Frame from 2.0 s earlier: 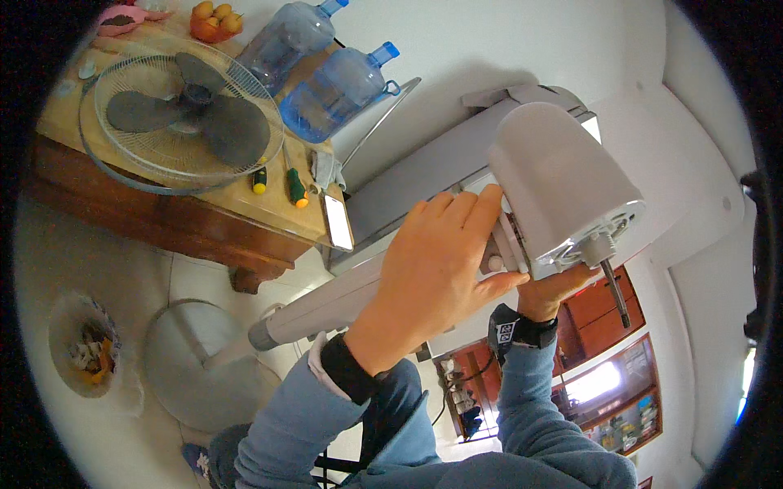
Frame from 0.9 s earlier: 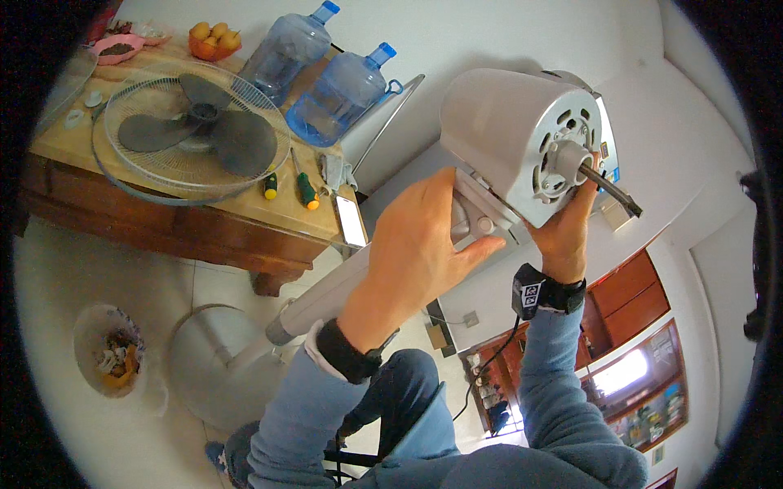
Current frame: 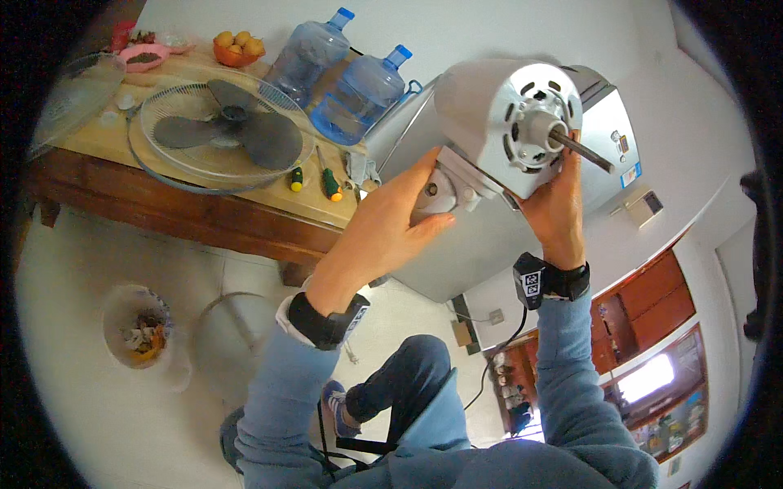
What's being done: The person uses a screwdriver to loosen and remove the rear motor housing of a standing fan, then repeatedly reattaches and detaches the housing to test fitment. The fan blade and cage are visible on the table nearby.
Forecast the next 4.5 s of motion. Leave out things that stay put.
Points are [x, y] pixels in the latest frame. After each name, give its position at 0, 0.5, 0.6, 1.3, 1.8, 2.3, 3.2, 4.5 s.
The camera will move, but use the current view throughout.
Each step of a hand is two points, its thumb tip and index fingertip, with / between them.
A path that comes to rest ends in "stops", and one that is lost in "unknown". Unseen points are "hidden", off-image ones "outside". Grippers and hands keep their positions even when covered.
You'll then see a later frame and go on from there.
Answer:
white standing fan with bare motor head: [508, 126] [554, 151] [554, 151] [554, 151] [551, 149] [535, 153] [562, 170] [549, 172]
left hand: [448, 221]/[437, 154] [344, 264]/[331, 210] [310, 292]/[292, 248] [366, 225]/[320, 167] [409, 204]/[392, 180] [407, 209]/[389, 169] [462, 220]/[415, 165] [452, 211]/[386, 116]
right hand: [572, 134]/[533, 120] [572, 386]/[567, 395] [614, 460]/[603, 468] [627, 426]/[631, 428] [577, 412]/[589, 413] [604, 393]/[609, 399] [548, 181]/[494, 134] [499, 187]/[466, 137]

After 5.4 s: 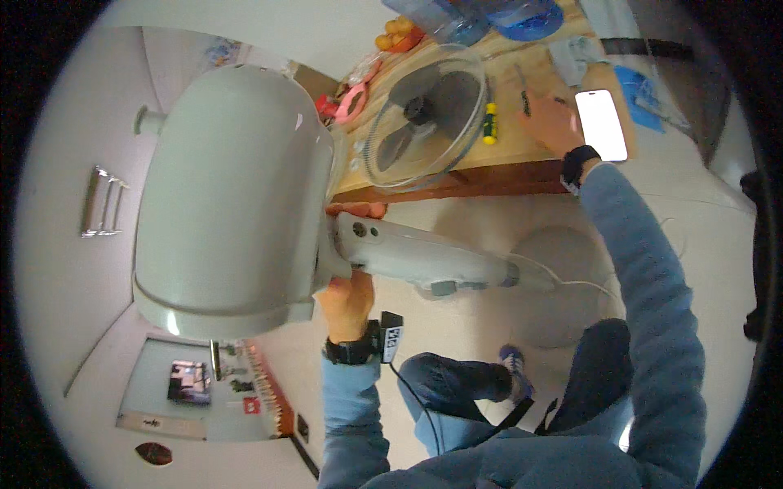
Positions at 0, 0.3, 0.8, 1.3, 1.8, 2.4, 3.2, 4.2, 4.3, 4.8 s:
white standing fan with bare motor head: [232, 202] [228, 201] [236, 197] [261, 170] [303, 151] [289, 174] [257, 195] [257, 208] [252, 217] [272, 182]
green and orange screwdriver: [526, 103] [519, 90] [547, 86] [554, 172] [572, 215] [620, 182] [338, 159] [328, 170] [329, 167] [557, 136]
left hand: [341, 292]/[337, 202] [332, 304]/[332, 200] [344, 279]/[336, 196] [351, 253]/[350, 188] [361, 248]/[337, 192] [329, 272]/[244, 212] [303, 260]/[277, 211] [199, 302]/[227, 207] unknown
right hand: [521, 114]/[528, 95] [521, 108]/[524, 96] [551, 104]/[551, 86] [596, 198]/[566, 161] [605, 254]/[586, 202] [643, 267]/[601, 171] [309, 190]/[353, 183] [298, 219]/[339, 186] [292, 214]/[333, 180] [542, 123]/[542, 144]

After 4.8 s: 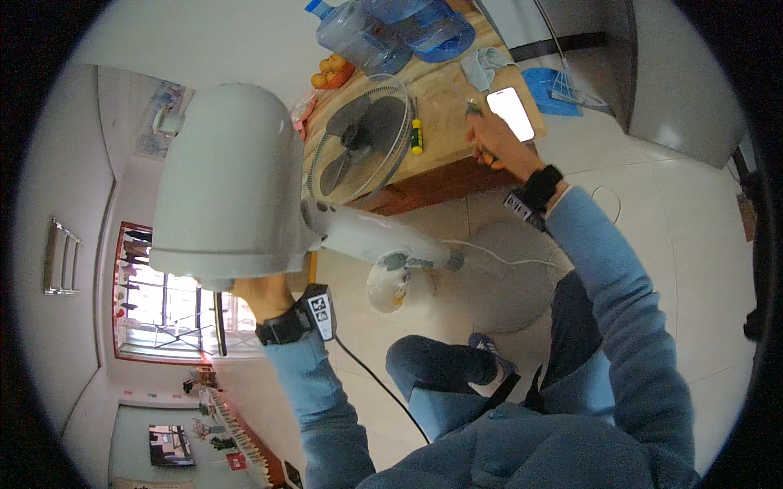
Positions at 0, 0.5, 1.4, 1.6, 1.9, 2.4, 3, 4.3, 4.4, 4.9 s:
white standing fan with bare motor head: [230, 183] [204, 215] [189, 215] [182, 223] [206, 212] [214, 189] [193, 204] [207, 185] [213, 190] [217, 219]
green and orange screwdriver: [475, 116] [445, 110] [449, 119] stops
left hand: [199, 250]/[226, 220] [206, 233]/[223, 218] [212, 269]/[186, 262] [174, 309]/[170, 301] [193, 321]/[94, 256] [231, 256]/[120, 223] [203, 306]/[115, 243] [206, 262]/[122, 242] [213, 266]/[127, 239] [236, 345]/[229, 317]
right hand: [461, 110]/[465, 129] [445, 126]/[445, 113] [298, 173]/[280, 107] [295, 204]/[277, 137] [307, 265]/[278, 203] [301, 259]/[287, 208] [298, 264]/[287, 215] [292, 257]/[275, 193] [299, 260]/[279, 191] [349, 264]/[334, 222]

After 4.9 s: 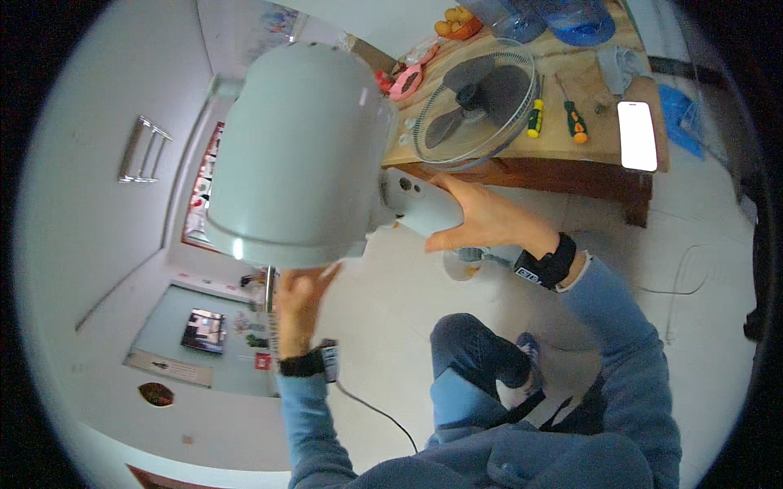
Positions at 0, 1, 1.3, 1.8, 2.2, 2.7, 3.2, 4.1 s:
white standing fan with bare motor head: [300, 156] [320, 110] [291, 127] [281, 129] [278, 130] [254, 172] [239, 218] [259, 202]
left hand: [292, 278]/[293, 251] [428, 199]/[401, 135] [425, 210]/[394, 135] [424, 235]/[398, 145] [405, 230]/[379, 133] [455, 223]/[421, 147] [489, 265]/[476, 202] [461, 268]/[453, 213]
right hand: [425, 242]/[425, 190] [230, 216]/[303, 13] [238, 159]/[316, 35] [254, 147]/outside [158, 238]/outside [391, 274]/[422, 142] [330, 249]/[379, 111] [313, 257]/[375, 114]

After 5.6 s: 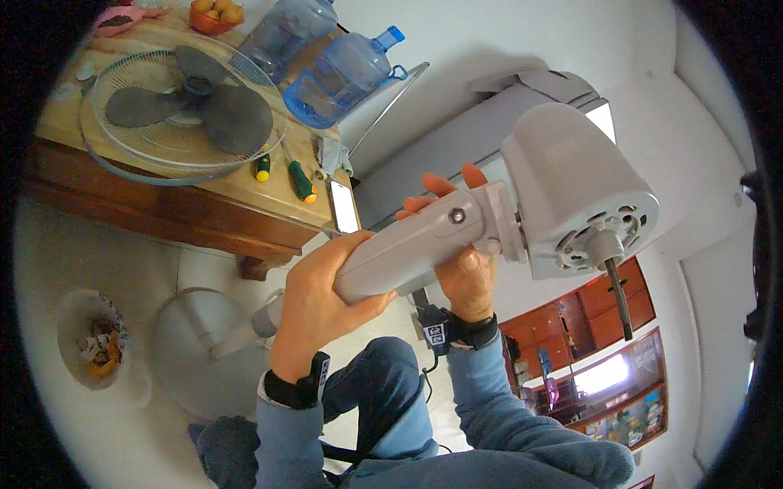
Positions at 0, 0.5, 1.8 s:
white standing fan with bare motor head: [577, 193] [546, 188] outside
left hand: [387, 292]/[369, 239] [356, 284]/[329, 230] [223, 328]/[192, 282]
right hand: [468, 259]/[462, 163] [391, 259]/[360, 232] [317, 211]/[305, 218]

